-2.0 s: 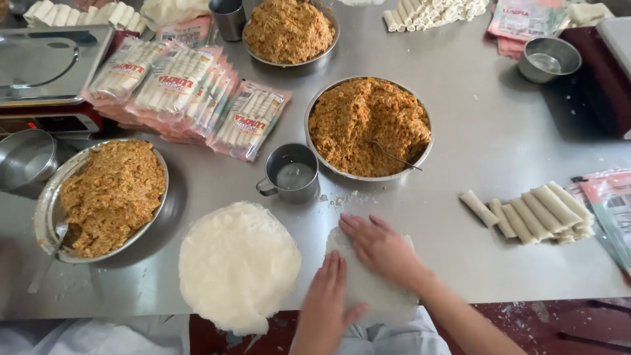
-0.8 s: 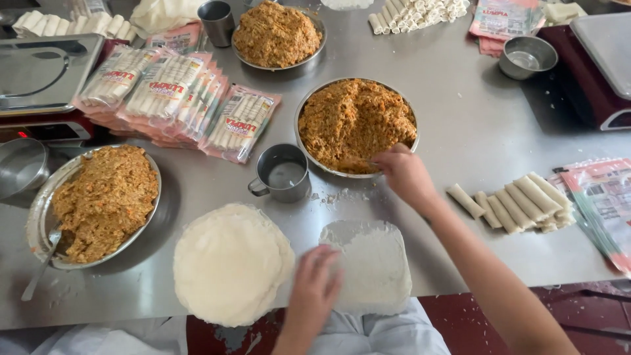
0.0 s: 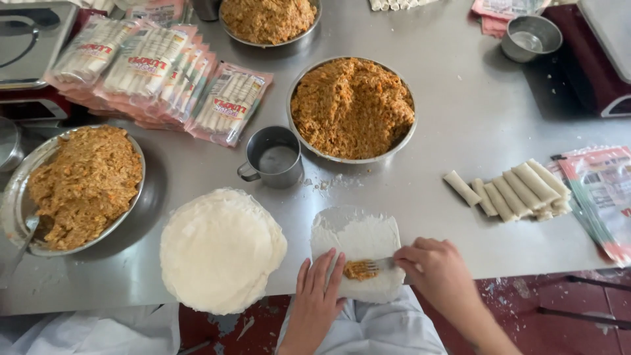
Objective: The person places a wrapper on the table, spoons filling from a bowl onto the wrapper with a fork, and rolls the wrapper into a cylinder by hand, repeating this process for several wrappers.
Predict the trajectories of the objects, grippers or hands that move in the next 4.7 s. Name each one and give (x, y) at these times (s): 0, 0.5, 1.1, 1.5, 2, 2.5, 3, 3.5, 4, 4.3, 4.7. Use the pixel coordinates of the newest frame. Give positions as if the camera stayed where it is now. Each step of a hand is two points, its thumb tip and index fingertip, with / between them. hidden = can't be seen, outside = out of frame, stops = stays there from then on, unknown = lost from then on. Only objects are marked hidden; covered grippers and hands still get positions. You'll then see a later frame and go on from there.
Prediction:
metal fork: (383, 263) (372, 130) stops
thin lumpia wrapper: (357, 253) (358, 240) (356, 247) (355, 243) (352, 237) (350, 238) (351, 230) (349, 209) (358, 246) (360, 241) (443, 230)
left hand: (347, 298)/(343, 256) (330, 246)/(322, 221) (336, 264)/(340, 259) (342, 267)/(346, 247) (353, 262)/(345, 247) (346, 261)/(352, 244) (349, 242)/(349, 233) (339, 216)/(341, 210) (354, 256)/(356, 237) (348, 256)/(350, 239) (278, 268)/(274, 257)
right hand: (396, 261)/(395, 258) (396, 200)/(387, 173) (389, 257)/(375, 253) (374, 252)/(374, 252) (368, 258)/(378, 248) (362, 264)/(355, 247) (363, 242)/(356, 228) (360, 212)/(357, 208) (365, 253)/(356, 237) (360, 256)/(359, 233) (440, 236)/(461, 207)

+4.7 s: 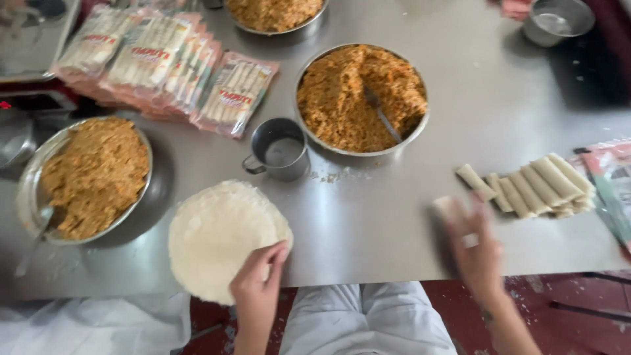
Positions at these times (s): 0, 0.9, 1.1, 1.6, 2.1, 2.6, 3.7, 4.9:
metal fork: (384, 117) (384, 117) (384, 117) (384, 117) (384, 117) (384, 117) (372, 110) (389, 263)
thin lumpia wrapper: (456, 219) (478, 216) stops
thin lumpia wrapper: (230, 240) (339, 288) (357, 260) (369, 246) (355, 255) stops
left hand: (285, 255)/(281, 245) (323, 286)/(323, 262) (336, 233)/(334, 214) (342, 224)/(328, 192) (373, 274)/(378, 252) (368, 275)/(332, 226) (420, 306)/(416, 253) (335, 284)/(340, 240)
right hand: (452, 225)/(474, 196) (358, 261)/(359, 263) (386, 225)/(388, 226) (394, 217)/(389, 202) (280, 170)/(276, 154) (325, 176)/(317, 155) (392, 132)/(390, 124) (397, 269)/(401, 273)

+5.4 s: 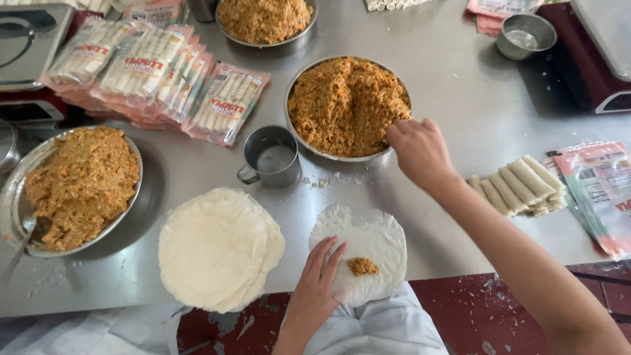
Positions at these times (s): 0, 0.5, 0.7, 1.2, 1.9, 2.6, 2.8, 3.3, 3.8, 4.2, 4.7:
metal fork: (386, 144) (381, 266) (369, 272) (384, 203) (377, 131) stops
thin lumpia wrapper: (359, 254) (359, 254) (359, 254) (359, 254) (353, 248) (351, 241) (349, 237) (346, 234) (349, 229) (354, 218) (349, 200)
left hand: (334, 291)/(347, 246) (327, 296)/(341, 249) (332, 290)/(340, 249) (349, 289)/(362, 275) (343, 277)/(345, 256) (325, 264)/(301, 257) (336, 265)/(326, 250) (353, 266)/(347, 243) (351, 251)/(347, 230) (345, 215)/(348, 206) (341, 207)/(344, 198)
right hand: (405, 144)/(397, 146) (391, 266)/(387, 266) (375, 271)/(373, 269) (396, 211)/(403, 216) (380, 271)/(369, 261) (383, 254)/(402, 248) (373, 253)/(389, 244) (356, 265)/(352, 245) (359, 249)/(357, 231) (361, 212)/(356, 205) (350, 205)/(348, 196)

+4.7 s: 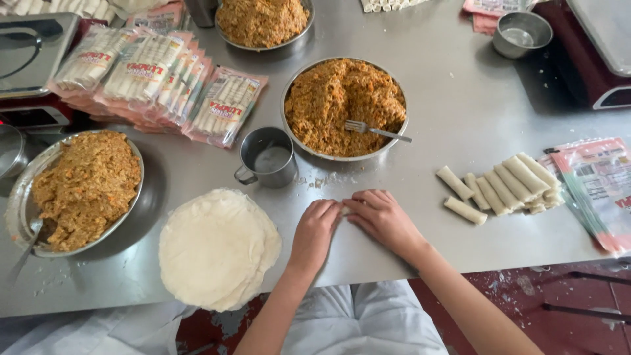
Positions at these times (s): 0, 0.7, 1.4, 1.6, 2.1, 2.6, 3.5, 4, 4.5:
thin lumpia wrapper: (346, 210) (350, 256) (348, 284) (389, 253) (462, 228) (464, 219) stops
thin lumpia wrapper: hidden hidden hidden hidden hidden (218, 252) (183, 250) outside (317, 248)
left hand: (340, 216)/(344, 207) (342, 265)/(343, 247) (345, 287)/(347, 265) (346, 295)/(332, 244) (255, 281)/(245, 260) (256, 267)/(251, 262) (169, 257)/(168, 251) outside (313, 261)/(310, 244)
right hand: (349, 214)/(348, 204) (360, 258)/(351, 246) (361, 301)/(345, 293) (405, 263)/(400, 240) (456, 213)/(456, 194) (287, 270)/(272, 263) (216, 265)/(218, 233) (216, 265)/(210, 230) (371, 247)/(355, 248)

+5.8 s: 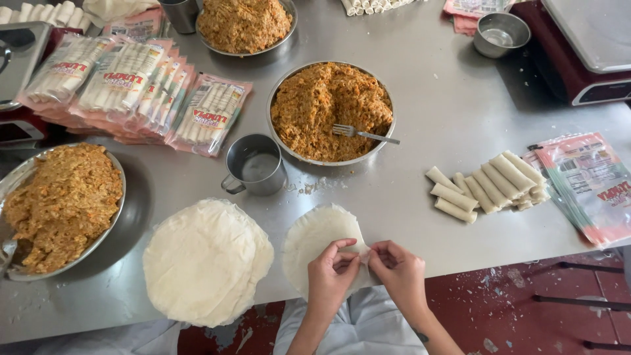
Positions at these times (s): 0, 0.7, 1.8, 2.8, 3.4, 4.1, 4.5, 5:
thin lumpia wrapper: (323, 248) (332, 246) (349, 264) (194, 352) (352, 265) (345, 252) (345, 252) (352, 259)
thin lumpia wrapper: hidden hidden (334, 246) (197, 267) (208, 265) stops
left hand: (359, 259)/(357, 244) (343, 260)/(349, 249) (333, 238)/(335, 241) (241, 336)/(238, 306) (324, 248)/(325, 224) (379, 284)/(353, 242) (367, 288)/(323, 245) (365, 287)/(320, 247)
right hand: (371, 254)/(369, 256) (380, 262)/(379, 263) (374, 236)/(384, 247) (260, 325)/(249, 261) (382, 237)/(384, 239) (244, 187)/(269, 180) (320, 197)/(313, 181) (338, 229)/(325, 207)

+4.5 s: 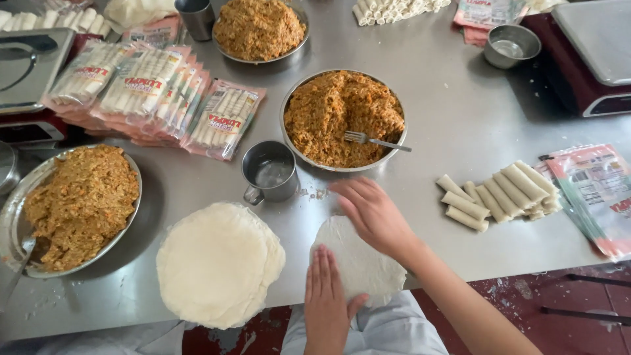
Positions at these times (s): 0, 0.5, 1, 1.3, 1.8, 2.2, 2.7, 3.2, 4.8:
metal fork: (378, 142) (378, 142) (400, 126) (402, 140) (386, 160) (367, 169) (348, 169) (403, 274) (359, 143)
left hand: (377, 298)/(333, 254) (375, 297)/(330, 255) (372, 276)/(349, 247) (373, 275)/(352, 249) (371, 274)/(352, 250) (368, 273)/(350, 250) (366, 272)/(352, 251) (352, 312)/(341, 265) unknown
right hand: (333, 206)/(325, 190) (348, 238)/(336, 216) (434, 142)/(406, 132) (422, 146)/(402, 142) (396, 155)/(378, 157) (371, 169)/(354, 162) (362, 174)/(342, 164) (432, 284)/(411, 276) (364, 145)/(363, 144)

